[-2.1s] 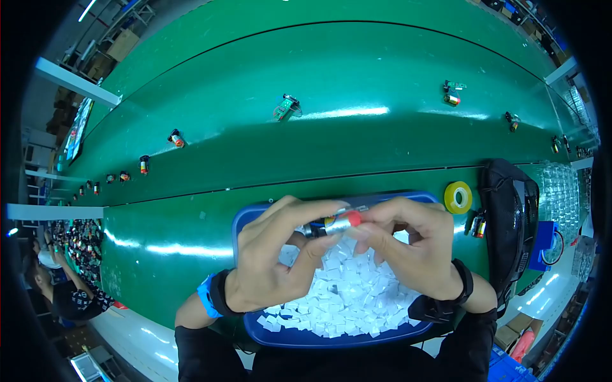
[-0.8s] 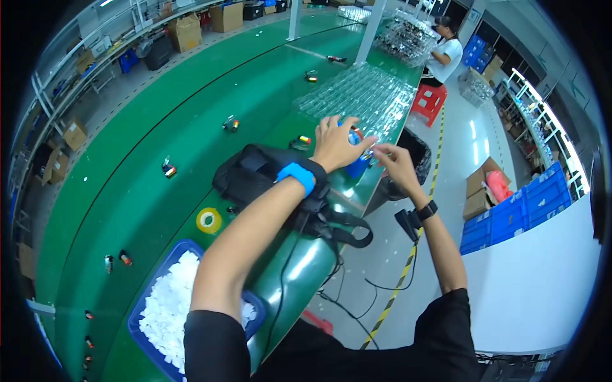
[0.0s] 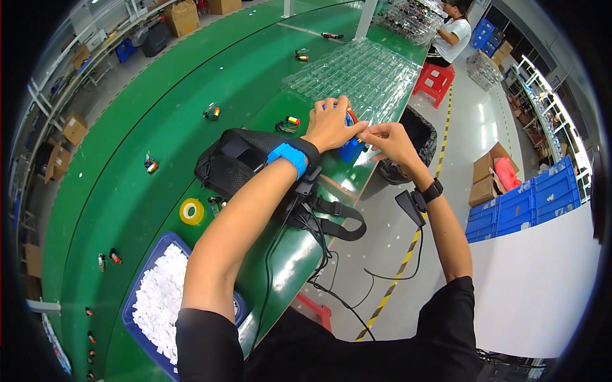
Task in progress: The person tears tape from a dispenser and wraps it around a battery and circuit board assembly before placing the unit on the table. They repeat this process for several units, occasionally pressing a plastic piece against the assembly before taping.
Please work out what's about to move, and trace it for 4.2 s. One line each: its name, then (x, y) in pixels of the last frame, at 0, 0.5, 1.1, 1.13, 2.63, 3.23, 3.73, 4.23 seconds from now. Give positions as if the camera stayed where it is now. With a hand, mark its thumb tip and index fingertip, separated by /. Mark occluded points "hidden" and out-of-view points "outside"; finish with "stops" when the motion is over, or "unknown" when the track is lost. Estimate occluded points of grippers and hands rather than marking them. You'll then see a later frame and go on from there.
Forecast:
battery and circuit board assembly: (289, 124) (289, 124) (289, 124) (289, 124) (297, 123) (172, 226) (144, 347) (152, 357)
strip of yellow tape: hidden hidden (367, 142) (366, 142) (360, 157) (312, 202) (166, 310) (144, 312)
left hand: (364, 126)/(345, 107) (369, 125)/(332, 95) (366, 126)/(327, 97) (367, 127)/(327, 97) (294, 122)/(295, 115) (188, 203)/(191, 209) (154, 338)/(178, 345) (170, 355)/(190, 357)
right hand: (363, 135)/(363, 138) (362, 134)/(362, 138) (371, 153)/(367, 156) (372, 154)/(368, 156) (356, 169)/(359, 166) (305, 239)/(311, 221) (178, 340)/(156, 320) (168, 350)/(151, 321)

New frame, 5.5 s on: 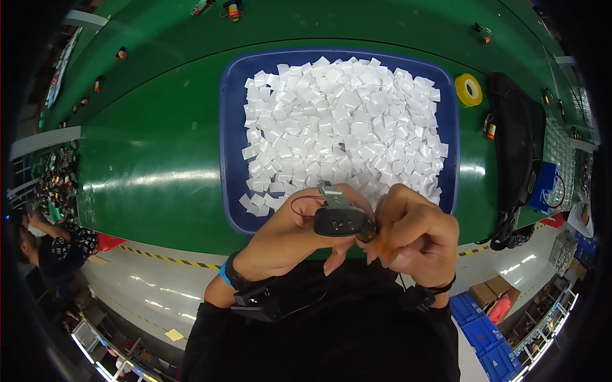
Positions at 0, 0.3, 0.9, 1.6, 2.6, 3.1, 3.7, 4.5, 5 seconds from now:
battery and circuit board assembly: (346, 218) (345, 223) (345, 225) (348, 216) (335, 221) (338, 241) (334, 232) (327, 240) (343, 216)
strip of yellow tape: (381, 245) (377, 245) (369, 238) hidden hidden (364, 234) (363, 231) (355, 248) (362, 227)
left hand: (351, 237)/(364, 226) (351, 239)/(367, 226) (352, 237)/(366, 221) (351, 233)/(363, 203) (332, 225)/(348, 214) (348, 247)/(359, 214) (363, 246)/(356, 213) (347, 264)/(352, 232) (347, 240)/(349, 232)
right hand: (372, 268)/(385, 252) (369, 261)/(383, 248) (362, 242)/(377, 243) (361, 230)/(381, 232) (360, 240)/(375, 238) (373, 234)/(376, 237) (369, 242)/(367, 236) (352, 263)/(365, 251) (353, 267)/(380, 213)

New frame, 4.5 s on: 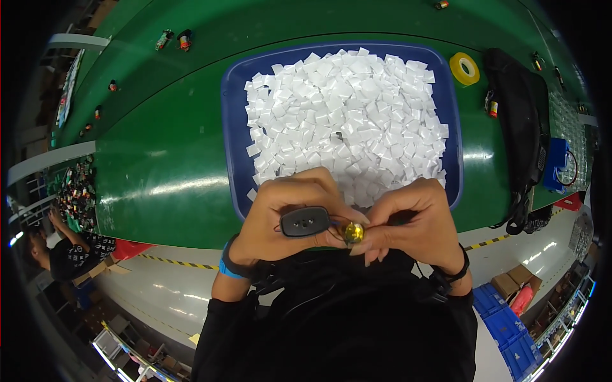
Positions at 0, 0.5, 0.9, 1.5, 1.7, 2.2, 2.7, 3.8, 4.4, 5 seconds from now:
battery and circuit board assembly: (325, 224) (336, 199) (373, 188) (590, 175) (585, 177) (582, 169) (574, 133) (581, 170) hidden (382, 191)
strip of yellow tape: (354, 232) (356, 208) (389, 201) hidden hidden hidden hidden hidden hidden hidden
strip of yellow tape: hidden hidden hidden hidden hidden hidden (561, 185) (556, 186) (547, 216) (486, 227)
left hand: (345, 248)/(349, 216) (343, 223)/(347, 216) (389, 209)/(386, 188) unknown
right hand: (351, 247)/(365, 235) (350, 250)/(371, 192) (494, 197)/(509, 170) (562, 187)/(560, 185) (562, 185)/(558, 183) (558, 184)/(555, 184) (560, 193)/(554, 192) (555, 190)/(549, 184) (552, 215)/(548, 210) (388, 243)/(469, 213)

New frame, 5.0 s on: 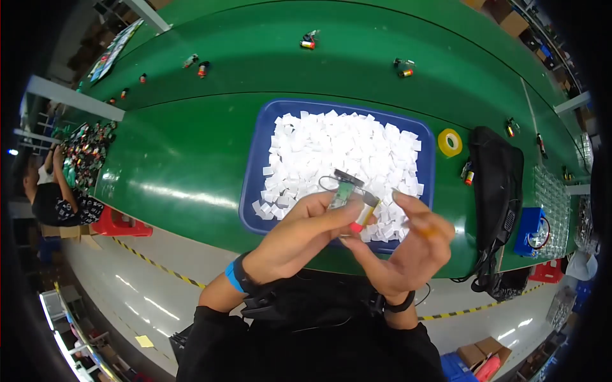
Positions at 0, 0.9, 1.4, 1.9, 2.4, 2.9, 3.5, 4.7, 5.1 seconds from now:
battery and circuit board assembly: (356, 201) (328, 195) (308, 185) (308, 198) (306, 198) (304, 201) (304, 214) (324, 180) (317, 186)
strip of yellow tape: (427, 231) (385, 179) (374, 197) (343, 218) (332, 215) (322, 212) (321, 219) (345, 185) hidden
left hand: (353, 212)/(368, 205) (318, 215)/(311, 173) (323, 210)/(318, 180) (308, 203)/(312, 180) (306, 208)/(322, 199) (299, 209)/(305, 192) (311, 223)/(315, 201) (302, 199)/(313, 183) (308, 179)/(317, 180)
right hand: (354, 237)/(412, 216) (333, 219)/(370, 175) (347, 218)/(366, 186) (338, 211)/(368, 159) (327, 221)/(351, 163) (323, 222)/(346, 166) (323, 226)/(344, 188) (338, 198)/(341, 174) (340, 209)/(335, 185)

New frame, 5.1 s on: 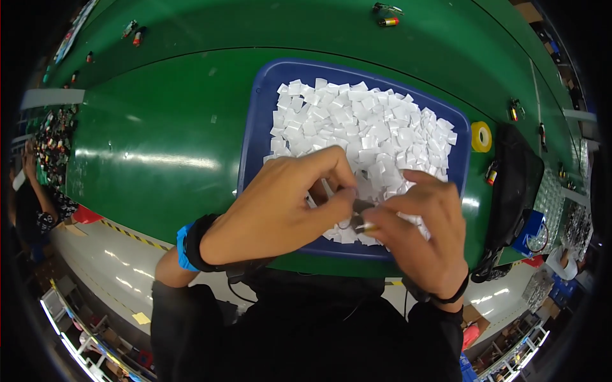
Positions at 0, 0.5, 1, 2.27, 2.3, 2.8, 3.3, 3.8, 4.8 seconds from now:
battery and circuit board assembly: (361, 216) (362, 173) (357, 176) (374, 185) (373, 185) (372, 109) outside stops
battery and circuit board assembly: hidden hidden hidden outside outside outside outside (285, 24) (415, 180)
left hand: (338, 190)/(348, 189) (353, 192)/(372, 172) (357, 213)/(373, 177) (357, 209)/(362, 185) (356, 210)/(362, 186) (361, 119)/(355, 118) outside (260, 9)/(265, 18) (356, 187)/(376, 155)
right hand: (378, 231)/(382, 210) (382, 207)/(376, 180) (384, 208)/(380, 186) (374, 204)/(386, 183) (374, 204)/(385, 185) (390, 200)/(424, 187) (430, 179)/(447, 205) (408, 189)/(429, 193) (387, 193)/(407, 147)

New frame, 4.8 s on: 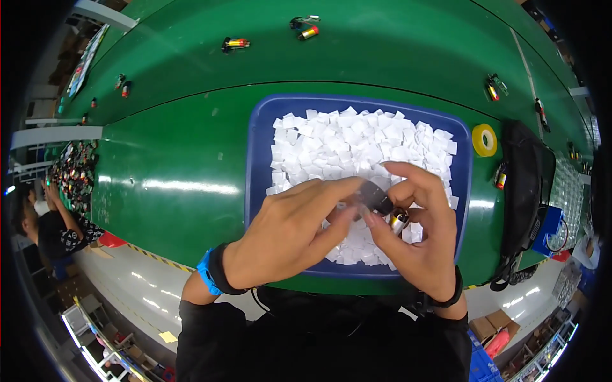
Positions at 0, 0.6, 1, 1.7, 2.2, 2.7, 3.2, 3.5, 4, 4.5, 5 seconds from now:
battery and circuit board assembly: (235, 44) (235, 44) (225, 40) (226, 47) (228, 57) stops
battery and circuit board assembly: (384, 208) (387, 213) (392, 197) (392, 191) (379, 198) (374, 185) (371, 191) (370, 186) (370, 216) (359, 214) (357, 207)
left hand: (343, 214)/(358, 183) (220, 52)/(226, 29) (218, 50)/(221, 37) (262, 86)/(265, 56) (363, 223)/(375, 202) (357, 217)/(366, 194) (355, 227)/(362, 199) (357, 218)/(358, 193) (358, 219)/(364, 213) (352, 226)/(370, 201) (359, 242)/(372, 200)
right hand: (375, 217)/(388, 171) (397, 214)/(407, 163) (398, 202)/(408, 160) (395, 207)/(401, 158) (395, 210)/(421, 178) (385, 223)/(392, 200) (382, 218)/(391, 202) (410, 203)/(417, 179) (381, 233)/(391, 221) (376, 233)/(386, 227) (381, 228)/(388, 224)

